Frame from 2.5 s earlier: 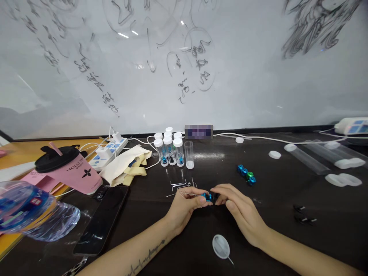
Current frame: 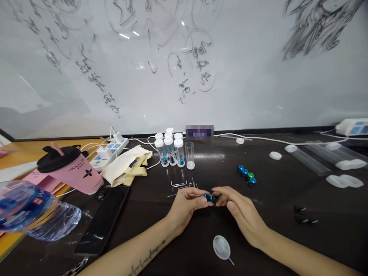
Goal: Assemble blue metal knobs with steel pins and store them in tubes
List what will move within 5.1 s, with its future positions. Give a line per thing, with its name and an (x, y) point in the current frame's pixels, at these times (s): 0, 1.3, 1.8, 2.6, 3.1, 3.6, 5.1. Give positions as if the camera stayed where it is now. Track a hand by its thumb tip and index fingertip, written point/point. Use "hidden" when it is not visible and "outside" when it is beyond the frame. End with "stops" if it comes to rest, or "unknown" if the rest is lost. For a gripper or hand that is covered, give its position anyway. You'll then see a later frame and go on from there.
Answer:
blue metal knob: (208, 197) (210, 201) (211, 203) (201, 199) (215, 224) (227, 211) (217, 166)
clear plastic tube: (190, 156) (190, 156) (190, 156) (190, 156) (190, 156) (190, 156) (216, 163)
small black knob: (214, 199) hidden hidden hidden hidden (223, 202) (223, 202)
bent steel pin: hidden (196, 199) (196, 203) (197, 185) (220, 207) (231, 197) (226, 161)
left hand: (208, 200)/(207, 194) (213, 207)/(209, 199) (215, 208)/(210, 206) (200, 195)/(208, 192) (215, 217)/(226, 216) (189, 161)/(191, 154) (223, 171)/(222, 158)
right hand: (228, 201)/(213, 193) (217, 206)/(214, 206) (218, 207)/(215, 206) (224, 199)/(215, 202) (231, 203)/(222, 205) (240, 184)/(233, 195) (248, 165)/(228, 162)

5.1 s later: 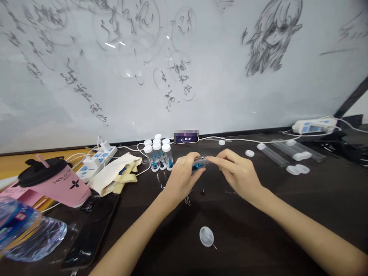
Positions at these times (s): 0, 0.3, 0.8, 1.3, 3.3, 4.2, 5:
blue metal knob: (198, 165) (195, 167) (191, 169) (187, 171) (188, 174) hidden hidden
clear plastic tube: (199, 163) (204, 165) (199, 166) (186, 166) (187, 165) (207, 169) (204, 174)
white tube cap: (250, 153) (250, 153) (250, 153) (250, 153) hidden (216, 160) (212, 162)
left hand: (203, 168)/(202, 157) (206, 172)/(207, 160) (211, 177)/(206, 160) (191, 161)/(184, 153) (193, 163)/(191, 158) (208, 177)/(212, 161) (207, 180)/(211, 168)
right hand: (221, 161)/(206, 160) (214, 169)/(201, 169) (211, 181)/(209, 186) (209, 170)/(202, 167) unknown

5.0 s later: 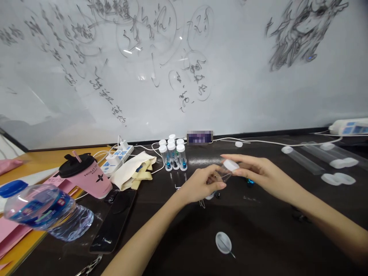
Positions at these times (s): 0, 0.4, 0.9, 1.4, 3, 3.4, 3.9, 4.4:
clear plastic tube: (221, 177) (197, 166) (189, 163) stops
white tube cap: (231, 165) (197, 152) (190, 152) (189, 150) stops
blue metal knob: (251, 182) hidden hidden hidden hidden (229, 191) hidden hidden
left hand: (225, 184)/(229, 172) (200, 167)/(200, 148) (197, 165)/(191, 149) (194, 163)/(189, 147) (210, 220)/(209, 202) (205, 214)/(208, 201) (198, 208)/(201, 210) (199, 208)/(204, 202)
right hand: (233, 170)/(222, 156) (232, 177)/(221, 161) (233, 198)/(220, 186) (236, 204)/(222, 190) unknown

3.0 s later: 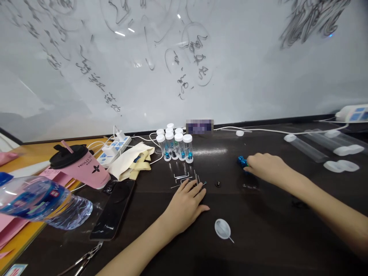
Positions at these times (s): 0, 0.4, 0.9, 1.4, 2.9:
left hand: (210, 208)/(208, 191) (204, 203)/(207, 190) (198, 196)/(201, 198) (199, 197)/(203, 191) (230, 186)/(227, 180)

